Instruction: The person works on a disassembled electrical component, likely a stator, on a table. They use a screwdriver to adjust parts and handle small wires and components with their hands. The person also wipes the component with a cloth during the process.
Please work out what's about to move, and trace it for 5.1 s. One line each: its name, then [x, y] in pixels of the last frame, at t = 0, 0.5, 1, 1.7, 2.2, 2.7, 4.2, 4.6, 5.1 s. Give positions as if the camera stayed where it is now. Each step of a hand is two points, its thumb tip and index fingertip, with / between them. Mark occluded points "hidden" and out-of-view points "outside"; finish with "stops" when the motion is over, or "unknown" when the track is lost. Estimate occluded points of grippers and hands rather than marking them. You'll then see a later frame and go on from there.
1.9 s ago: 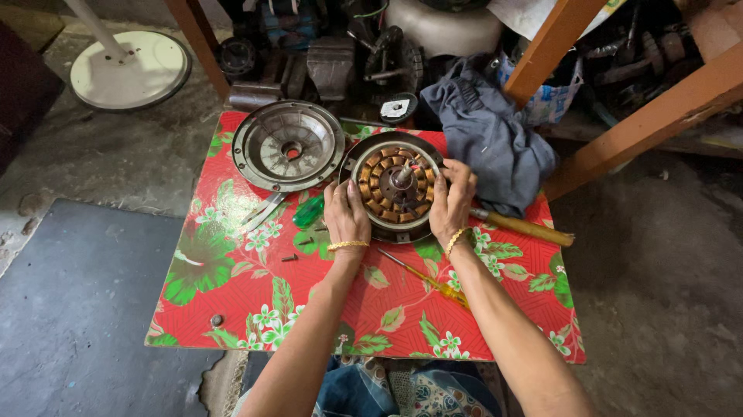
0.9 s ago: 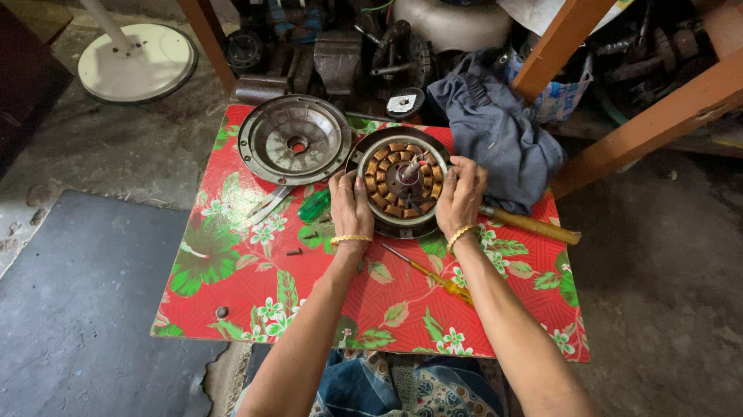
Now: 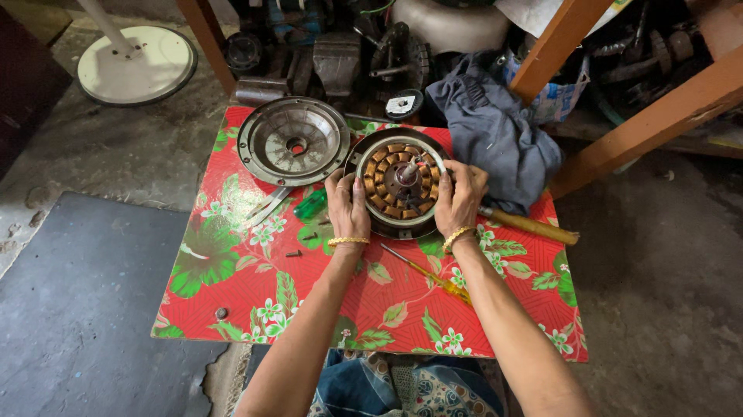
silver metal rotor ring: [402, 181] [403, 181] [409, 181] [525, 135] [506, 159] stops
left hand: [357, 181]/[356, 174] [359, 183]/[356, 168] [357, 184]/[358, 164] [349, 184]/[341, 168] stops
right hand: [442, 176]/[444, 164] [447, 170]/[444, 161] [455, 166]/[457, 170] [581, 133]/[574, 154] [496, 162]/[509, 146] [443, 187]/[440, 169] [457, 182]/[447, 170] [466, 180]/[449, 190] [463, 179]/[452, 177]

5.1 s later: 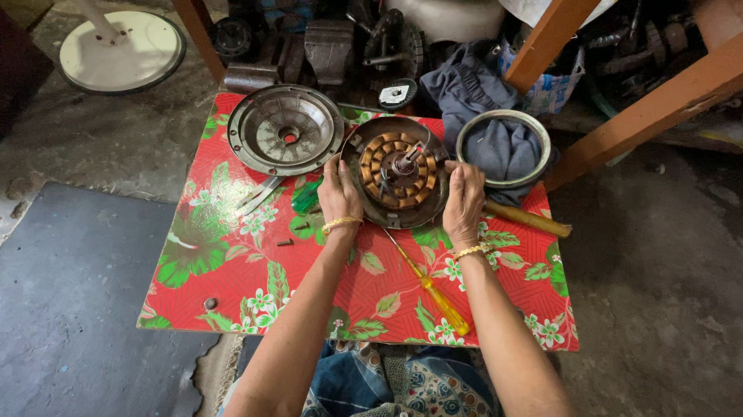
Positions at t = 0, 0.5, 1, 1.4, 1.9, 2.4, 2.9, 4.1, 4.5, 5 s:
left hand: [341, 162]/[339, 155] [344, 162]/[338, 154] [351, 159]/[339, 154] [355, 160]/[341, 154] stops
right hand: [459, 168]/[447, 166] [428, 180]/[446, 153] [409, 189]/[420, 161] [400, 191]/[414, 162] [413, 192]/[426, 164] [396, 185]/[415, 157] [397, 193]/[413, 167] [384, 193]/[391, 163] [406, 191]/[407, 174] [412, 183]/[405, 156]

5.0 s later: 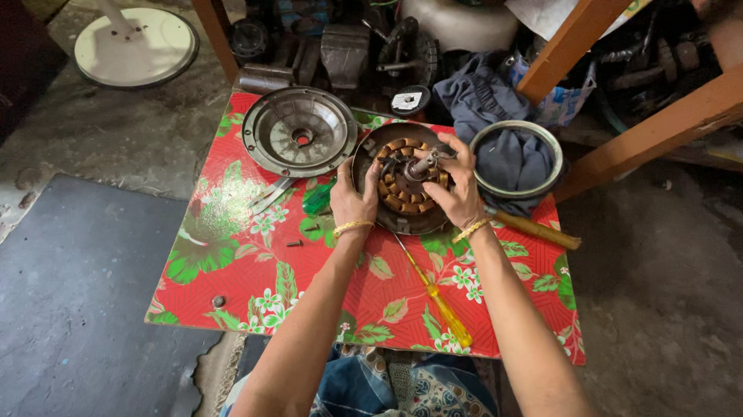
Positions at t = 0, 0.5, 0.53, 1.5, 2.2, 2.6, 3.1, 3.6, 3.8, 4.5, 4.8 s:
right hand: [425, 188]/[420, 162] [429, 188]/[413, 164] [428, 187]/[413, 164] [408, 214]/[422, 182] [444, 176]/[410, 162] [439, 178]/[414, 162] [445, 210]/[427, 176] [451, 201]/[438, 164] [447, 195]/[429, 170] [437, 211]/[410, 178] [447, 213]/[420, 177]

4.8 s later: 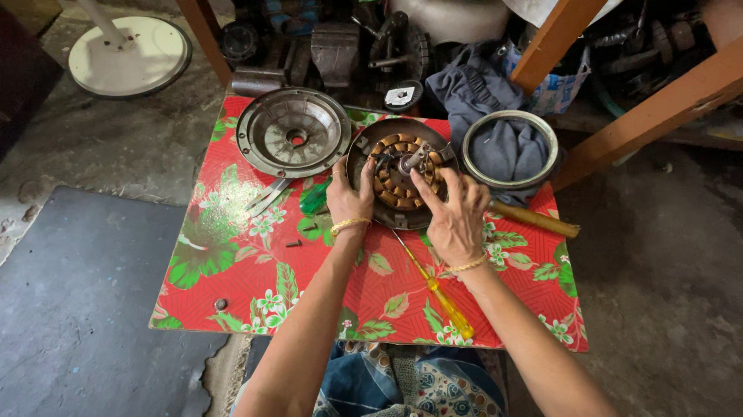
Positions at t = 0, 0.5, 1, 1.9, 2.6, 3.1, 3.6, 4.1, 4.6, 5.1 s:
right hand: [443, 206]/[414, 172] [430, 203]/[422, 165] [443, 199]/[441, 169] [387, 186]/[406, 146] [427, 203]/[435, 164] [420, 200]/[424, 170] [436, 198]/[440, 173] [427, 199]/[451, 155] [426, 179]/[446, 143] [405, 192]/[424, 158]

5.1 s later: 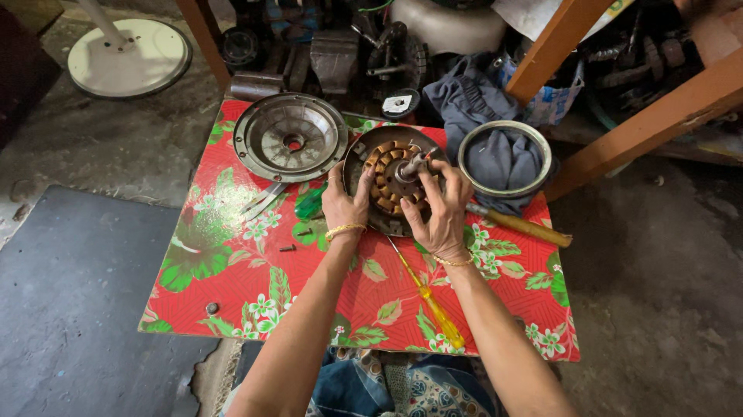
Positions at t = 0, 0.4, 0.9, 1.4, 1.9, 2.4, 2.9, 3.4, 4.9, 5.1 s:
right hand: [400, 201]/[419, 167] [393, 212]/[415, 178] [402, 210]/[424, 177] [391, 211]/[424, 172] [388, 208]/[416, 177] [385, 212]/[423, 174] [396, 209]/[418, 181] [390, 203]/[398, 174] [388, 215]/[403, 179] [394, 207]/[410, 169]

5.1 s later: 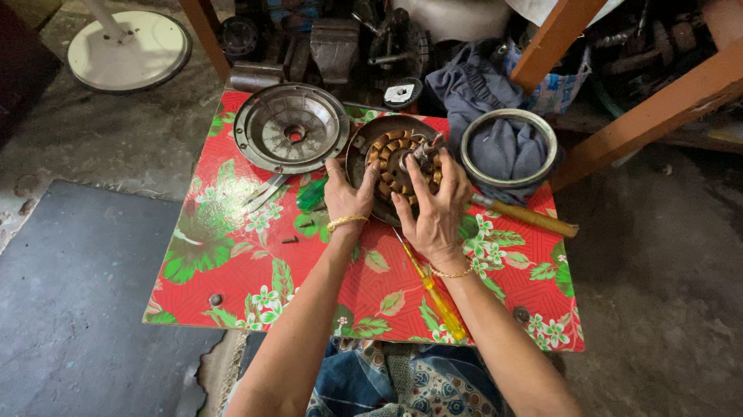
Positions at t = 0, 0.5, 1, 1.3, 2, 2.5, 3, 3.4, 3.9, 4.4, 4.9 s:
right hand: [394, 195]/[410, 156] [388, 188]/[404, 154] [416, 186]/[439, 153] [404, 192]/[423, 160] [411, 192]/[431, 161] [389, 204]/[421, 164] [404, 191]/[451, 146] [408, 202]/[446, 163] [409, 199]/[448, 155] [395, 202]/[432, 154] [406, 193]/[440, 155]

